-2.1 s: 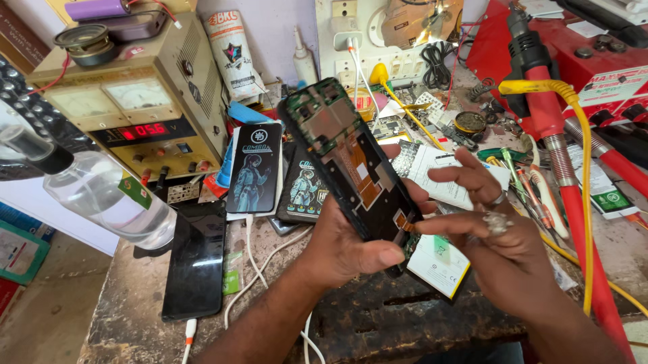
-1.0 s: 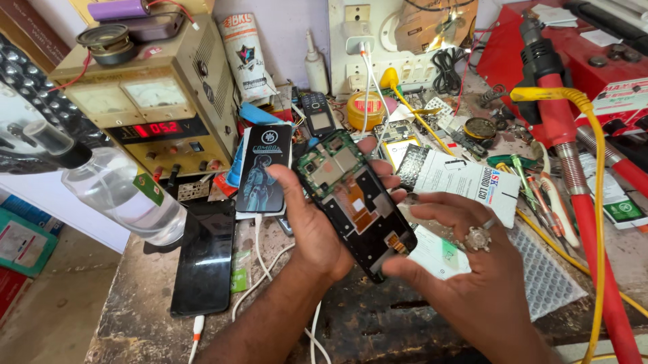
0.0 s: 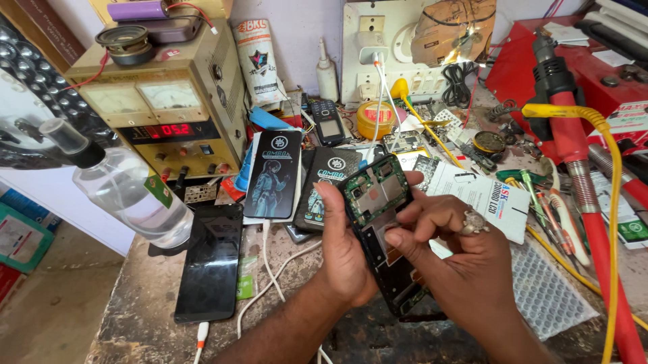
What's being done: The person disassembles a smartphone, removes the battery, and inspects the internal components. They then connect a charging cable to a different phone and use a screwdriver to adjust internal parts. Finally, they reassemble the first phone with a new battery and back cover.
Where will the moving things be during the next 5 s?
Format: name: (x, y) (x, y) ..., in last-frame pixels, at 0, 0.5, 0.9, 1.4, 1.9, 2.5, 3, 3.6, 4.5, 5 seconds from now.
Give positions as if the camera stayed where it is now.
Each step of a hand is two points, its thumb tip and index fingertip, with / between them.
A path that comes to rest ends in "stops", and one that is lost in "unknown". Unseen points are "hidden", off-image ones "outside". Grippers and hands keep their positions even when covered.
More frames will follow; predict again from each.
opened smartphone with exposed circuit board: (387, 235) (385, 221) (391, 229) (394, 236) (397, 241) (397, 242) (401, 247) (403, 248) (407, 255) (409, 258)
left hand: (309, 181)/(413, 184) (329, 190)/(401, 176) (341, 207)/(403, 178) (353, 211)/(403, 183) (365, 193)/(400, 188) (362, 182)/(410, 186) (360, 194)/(413, 190) (339, 191)/(415, 186) (353, 188)/(418, 193) (367, 186)/(415, 194)
right hand: (395, 239)/(418, 241) (393, 235)/(405, 209) (402, 240)/(405, 213) (406, 236)/(405, 212) (407, 231)/(401, 211) (408, 236)/(397, 212) (411, 238)/(400, 218) (428, 231)/(430, 208) (412, 232)/(412, 211) (416, 228)/(410, 213)

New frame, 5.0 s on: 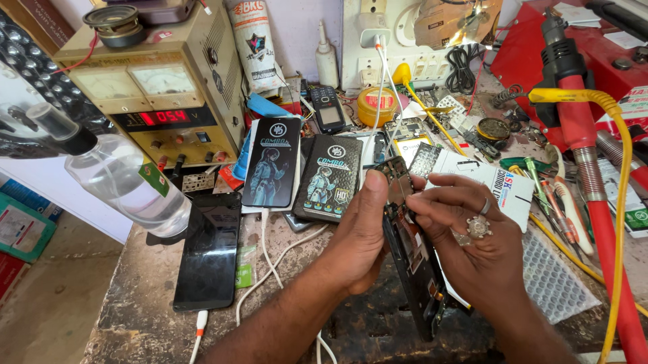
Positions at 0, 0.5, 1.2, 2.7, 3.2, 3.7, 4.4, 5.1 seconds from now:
opened smartphone with exposed circuit board: (410, 247) (412, 247) (406, 241) (379, 212) (354, 195) (369, 207) (369, 211) (387, 227)
white phone battery with green sticker: (456, 291) (456, 291) (456, 291) (456, 291) (444, 264) (404, 246) (382, 226) (392, 247)
left hand: (367, 174)/(417, 182) (368, 173)/(415, 184) (349, 169)/(420, 178) (325, 148)/(386, 154) (270, 147)/(365, 134) (292, 168)/(381, 149) (295, 175)/(386, 155) (315, 178)/(399, 168)
right hand: (417, 216)/(411, 201) (416, 218)/(408, 202) (436, 216)/(413, 195) (462, 207)/(460, 186) (433, 282)/(452, 234) (386, 271)/(416, 232) (384, 249)/(394, 215) (402, 206)/(402, 186)

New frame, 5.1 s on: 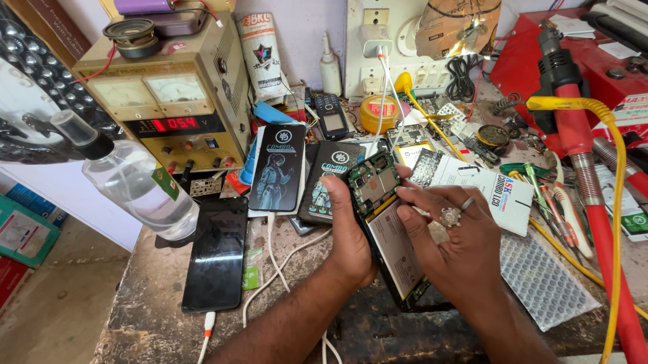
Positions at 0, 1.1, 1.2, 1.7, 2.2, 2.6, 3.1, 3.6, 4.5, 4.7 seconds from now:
opened smartphone with exposed circuit board: (390, 231) (398, 242) (399, 243) (403, 247) (395, 247) (399, 245) (407, 249) (407, 254) (396, 235) (393, 230)
white phone battery with green sticker: (396, 248) (404, 260) (405, 261) (409, 264) (400, 268) (402, 265) (412, 270) (411, 275) (403, 247) (400, 241)
left hand: (320, 183)/(402, 173) (335, 169)/(435, 186) (336, 167)/(437, 191) (366, 172)/(421, 196) (345, 178)/(419, 189) (374, 177)/(419, 199) (387, 181)/(435, 195) (396, 197)/(434, 215) (368, 180)/(409, 167) (367, 182)/(405, 167)
right hand: (405, 210)/(405, 191) (426, 185)/(416, 161) (432, 179)/(416, 162) (433, 214)/(397, 174) (404, 232)/(385, 203) (409, 224)/(398, 199) (412, 211)/(420, 173) (407, 217)/(413, 186) (384, 252)/(413, 173) (385, 249)/(416, 177)

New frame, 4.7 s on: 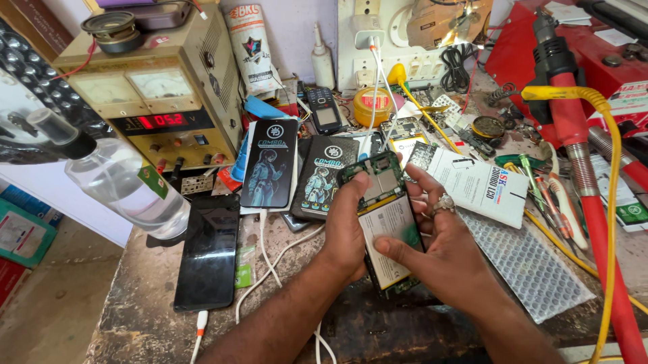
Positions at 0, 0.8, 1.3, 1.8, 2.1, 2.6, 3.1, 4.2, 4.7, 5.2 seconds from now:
opened smartphone with exposed circuit board: (387, 224) (393, 228) (378, 223) (377, 223) (377, 216) (372, 203) (357, 180) (245, 189) (110, 258) (119, 256)
white phone battery with green sticker: (392, 237) (402, 241) (384, 248) (379, 248) (373, 243) (379, 213) (368, 186) hidden hidden hidden
white charging cable with orange-banded plug: (200, 331) (200, 331) (200, 331) (200, 331) (200, 331) (200, 331) (200, 331) (200, 331) (200, 331) (236, 317)
left hand: (360, 176)/(399, 160) (373, 179)/(408, 179) (366, 178)/(383, 176) (323, 170)/(396, 161) (344, 169)/(392, 162) (316, 155)/(359, 152) (334, 156)/(345, 137) (299, 212)/(225, 163) (153, 267)/(89, 236) (139, 267)/(110, 238)
right hand: (379, 243)/(410, 170) (423, 208)/(433, 173) (394, 225)/(380, 202) (393, 223)/(383, 196) (381, 236)/(373, 205) (376, 269)/(387, 194) (385, 225)/(394, 202) (296, 257)/(305, 218) (240, 350)/(249, 334) (230, 329)/(255, 317)

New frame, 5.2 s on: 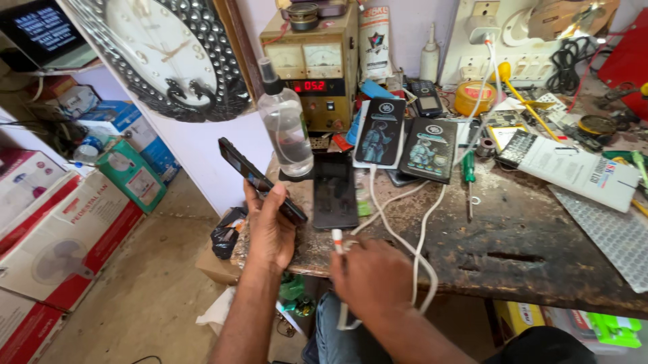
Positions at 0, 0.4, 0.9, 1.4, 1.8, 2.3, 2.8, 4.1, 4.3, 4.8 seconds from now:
opened smartphone with exposed circuit board: (261, 182) (266, 182) (263, 182) (257, 182) (258, 182) (258, 183) (258, 182) (316, 175) (318, 176) (324, 188)
black smartphone with dark screen: (334, 190) (343, 201) (334, 202) (327, 214) (328, 212) (330, 212) (307, 196) stops
white charging cable with orange-banded plug: (338, 246) (366, 248) (366, 241) (354, 249) (360, 246) (363, 246) (364, 247) (383, 258) (384, 262) (384, 268)
left hand: (279, 189)/(252, 171) (284, 186)/(259, 165) (282, 189)/(253, 167) (275, 187)/(256, 170) (277, 184)/(256, 168) (273, 179)/(258, 168) (276, 180)/(259, 168) (321, 173)/(325, 156) (335, 182)/(321, 155) (337, 213)/(338, 147)
right hand: (332, 254)/(350, 253) (349, 252)/(374, 236) (358, 242)/(372, 237) (348, 253)/(366, 258) (349, 253)/(369, 257) (355, 247)/(373, 256) (355, 244)/(367, 242) (375, 236)/(378, 220) (375, 241)/(378, 224) (374, 263)/(380, 238)

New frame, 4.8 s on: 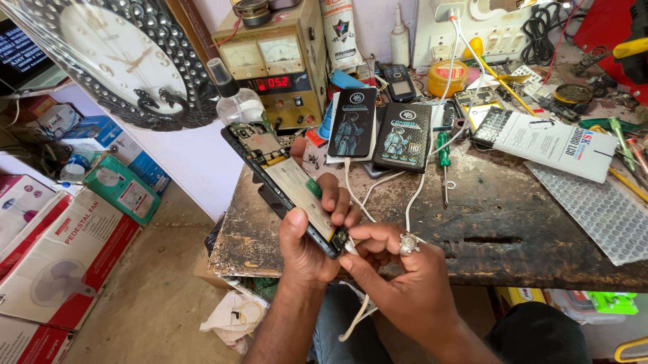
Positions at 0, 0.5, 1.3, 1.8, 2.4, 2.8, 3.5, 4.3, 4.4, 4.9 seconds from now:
opened smartphone with exposed circuit board: (286, 189) (296, 181) (300, 176) (295, 175) (295, 180) (298, 180) (374, 145) (397, 133) (408, 130) (424, 117)
white phone battery with green sticker: (300, 196) (311, 192) hidden hidden (311, 185) (314, 185) hidden hidden hidden hidden
white charging cable with orange-banded plug: (356, 265) (363, 283) (365, 272) (367, 271) (388, 280) (385, 285) (406, 261) (442, 257) (453, 259) (481, 276)
left hand: (297, 215)/(300, 144) (312, 216)/(315, 139) (333, 193)/(298, 146) (331, 189)/(301, 150) (329, 213)/(310, 148) (334, 211)/(312, 150) (424, 178)/(364, 138) (452, 169)/(385, 126) (465, 161)/(392, 120) (488, 152)/(409, 109)
right hand: (348, 260)/(352, 233) (351, 264)/(351, 238) (365, 246)/(367, 232) (368, 241)/(370, 225) (374, 250)/(370, 244) (373, 250)/(370, 241) (401, 230)/(400, 228) (429, 218)/(425, 217) (436, 213)/(434, 212) (455, 200)/(452, 204)

